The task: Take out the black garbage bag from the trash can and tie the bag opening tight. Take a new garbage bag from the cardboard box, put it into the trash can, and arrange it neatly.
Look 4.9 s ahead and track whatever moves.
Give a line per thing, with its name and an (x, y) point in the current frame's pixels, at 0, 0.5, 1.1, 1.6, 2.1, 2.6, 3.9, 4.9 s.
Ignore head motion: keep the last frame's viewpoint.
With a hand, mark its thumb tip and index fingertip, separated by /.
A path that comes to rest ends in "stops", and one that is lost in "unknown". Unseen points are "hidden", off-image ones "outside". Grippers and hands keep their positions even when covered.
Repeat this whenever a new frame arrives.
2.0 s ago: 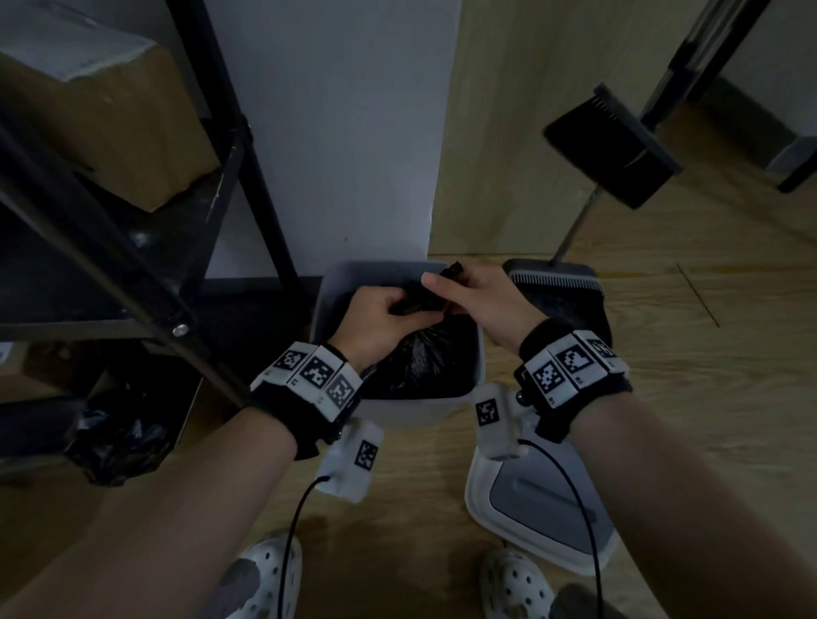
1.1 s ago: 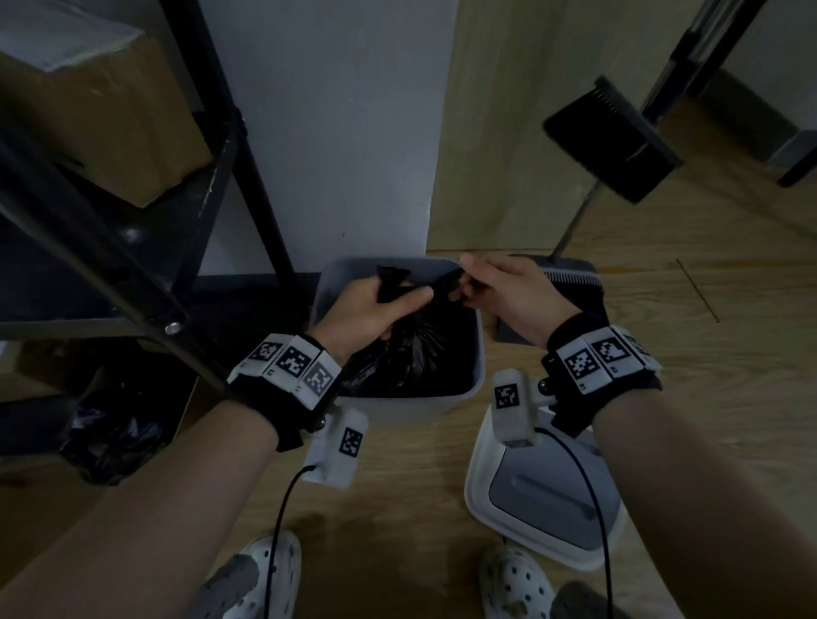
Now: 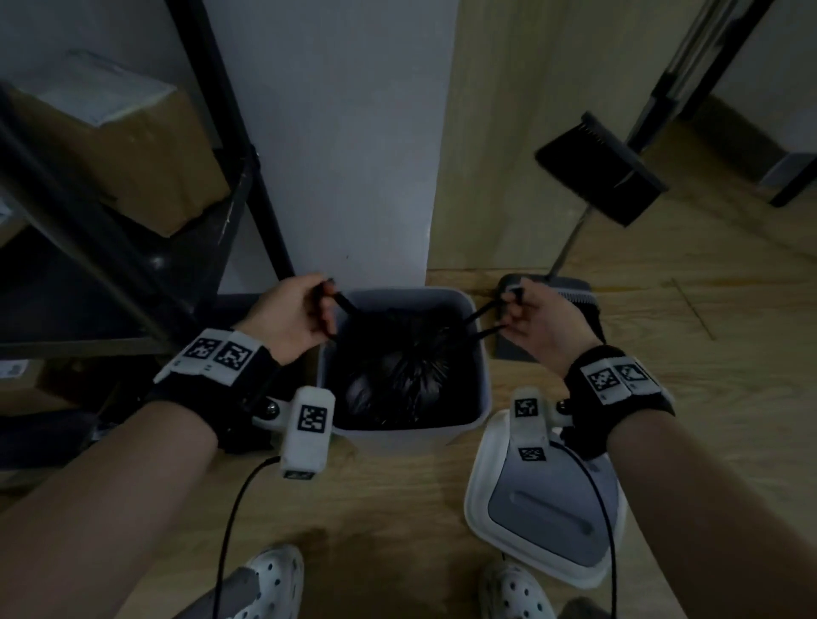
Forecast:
full black garbage bag: (405, 368) (418, 378) (398, 378) (400, 366) (400, 344) (592, 265) (574, 333) (567, 330)
left hand: (326, 274)/(333, 290) (405, 296)/(406, 300) (395, 306)/(395, 303) (342, 334)/(346, 337) (327, 206)/(333, 202) (517, 69)/(545, 51) (557, 294)/(551, 275) (517, 307)/(487, 297)
right hand: (518, 284)/(510, 299) (412, 318)/(388, 313) (388, 331)/(385, 324) (429, 311)/(423, 318) (444, 197)/(434, 194) outside (627, 285)/(615, 277) (652, 289)/(640, 292)

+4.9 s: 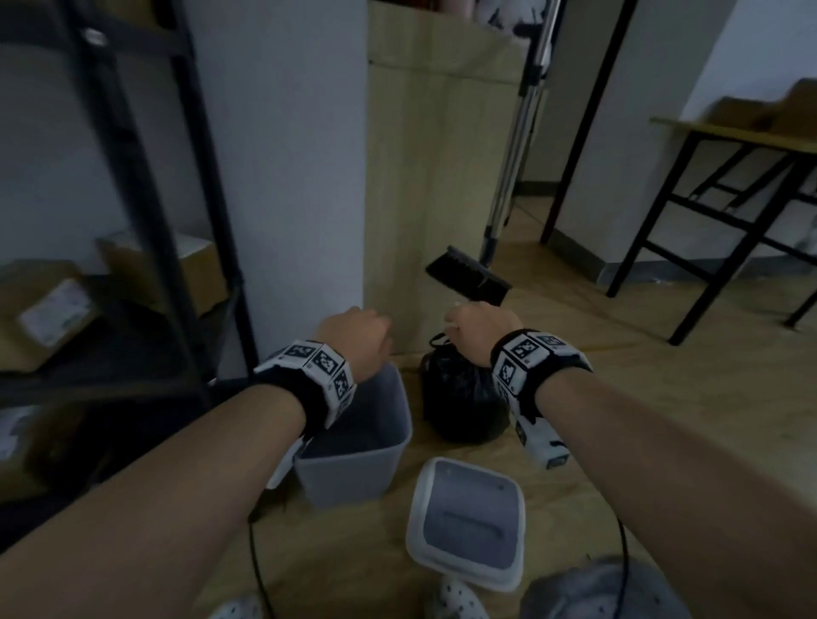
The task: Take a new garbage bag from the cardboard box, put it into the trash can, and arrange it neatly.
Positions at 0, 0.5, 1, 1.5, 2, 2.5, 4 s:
new empty black garbage bag: hidden (55, 499) (55, 499) (80, 479) (72, 486) (34, 488) (304, 430)
left hand: (389, 334)/(379, 335) (178, 476)/(176, 472) (73, 552)/(81, 541) (93, 518)/(78, 510) (61, 518)/(62, 519) (41, 485)/(21, 484) (290, 359)/(301, 365)
right hand: (449, 324)/(453, 329) (249, 428)/(263, 423) (153, 495)/(167, 487) (135, 502)/(141, 476) (141, 453)/(137, 452) (96, 417)/(87, 417) (303, 425)/(320, 396)

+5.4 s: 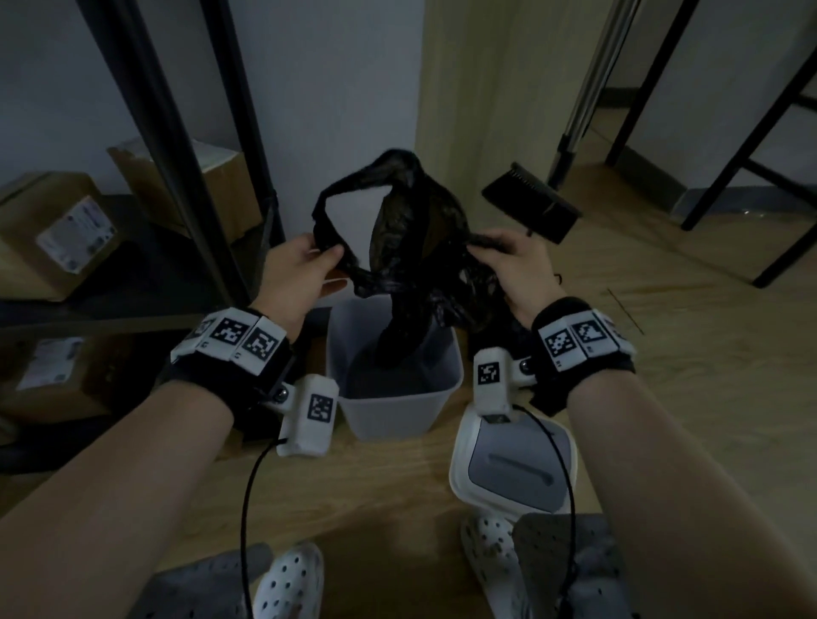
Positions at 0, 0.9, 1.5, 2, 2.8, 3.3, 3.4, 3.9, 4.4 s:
new empty black garbage bag: (421, 255) (414, 385) (453, 371) (449, 357) (408, 342) (399, 340) (399, 340) (408, 325) (391, 338)
left hand: (340, 246)/(345, 241) (315, 396)/(314, 367) (440, 408)/(411, 342) (357, 348)/(375, 347) (348, 297)/(352, 306) (330, 295)/(320, 302) (330, 298)/(314, 315) (402, 350)/(392, 319) (370, 347)/(365, 344)
right hand: (467, 248)/(463, 243) (501, 373)/(492, 357) (481, 337)/(473, 348) (502, 295)/(498, 295) (468, 300)/(458, 302) (450, 324)/(444, 329) (458, 330)/(450, 334) (465, 315)/(464, 307) (441, 357)/(435, 338)

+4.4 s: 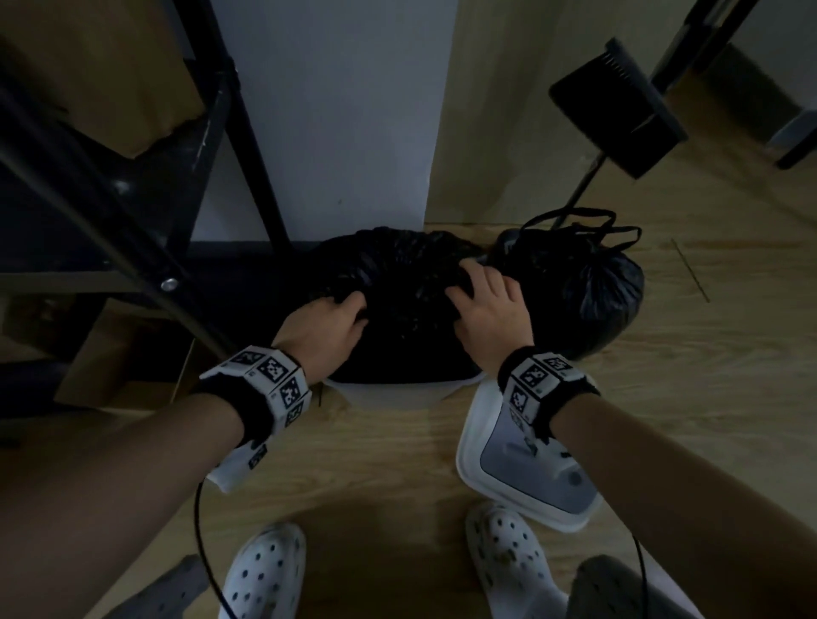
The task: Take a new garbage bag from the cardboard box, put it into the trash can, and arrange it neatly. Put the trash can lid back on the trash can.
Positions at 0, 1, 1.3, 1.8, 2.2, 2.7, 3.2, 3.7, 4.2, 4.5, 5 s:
new empty black garbage bag: (398, 304) (402, 310) (401, 311) (401, 317) (402, 317) (400, 316) (408, 316) (408, 317) (405, 320) (407, 319) (410, 313)
left hand: (368, 318)/(361, 310) (332, 418)/(352, 392) (337, 414)/(361, 391) (367, 434)/(390, 401) (372, 435)/(400, 404) (397, 428)/(416, 400) (393, 457)/(416, 422) (374, 382)/(358, 370) (342, 339)/(341, 320) (361, 330)/(363, 315) (397, 360)/(396, 349)
right hand: (465, 333)/(459, 306) (503, 374)/(500, 373) (498, 374)/(496, 375) (493, 383)/(494, 387) (502, 390)/(502, 380) (485, 393)/(481, 387) (498, 385)/(484, 374) (508, 374)/(516, 372) (453, 335)/(440, 307) (449, 331)/(437, 301) (470, 363)/(471, 332)

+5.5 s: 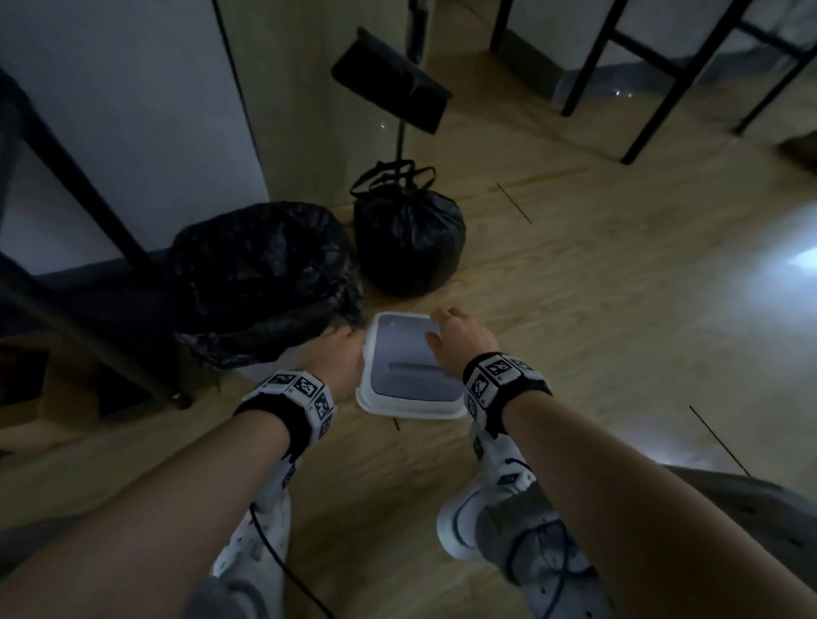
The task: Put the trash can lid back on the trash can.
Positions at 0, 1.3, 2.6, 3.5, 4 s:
gray and white trash can lid: (412, 365) (448, 363) (249, 251) (257, 270) (250, 271)
left hand: (357, 345)/(361, 339) (401, 390)/(389, 367) (183, 293)/(158, 288) (198, 305)/(179, 307) (182, 324)/(171, 314)
right hand: (430, 330)/(436, 316) (495, 384)/(497, 375) (317, 277)/(327, 271) (316, 288)/(326, 295) (312, 306)/(326, 291)

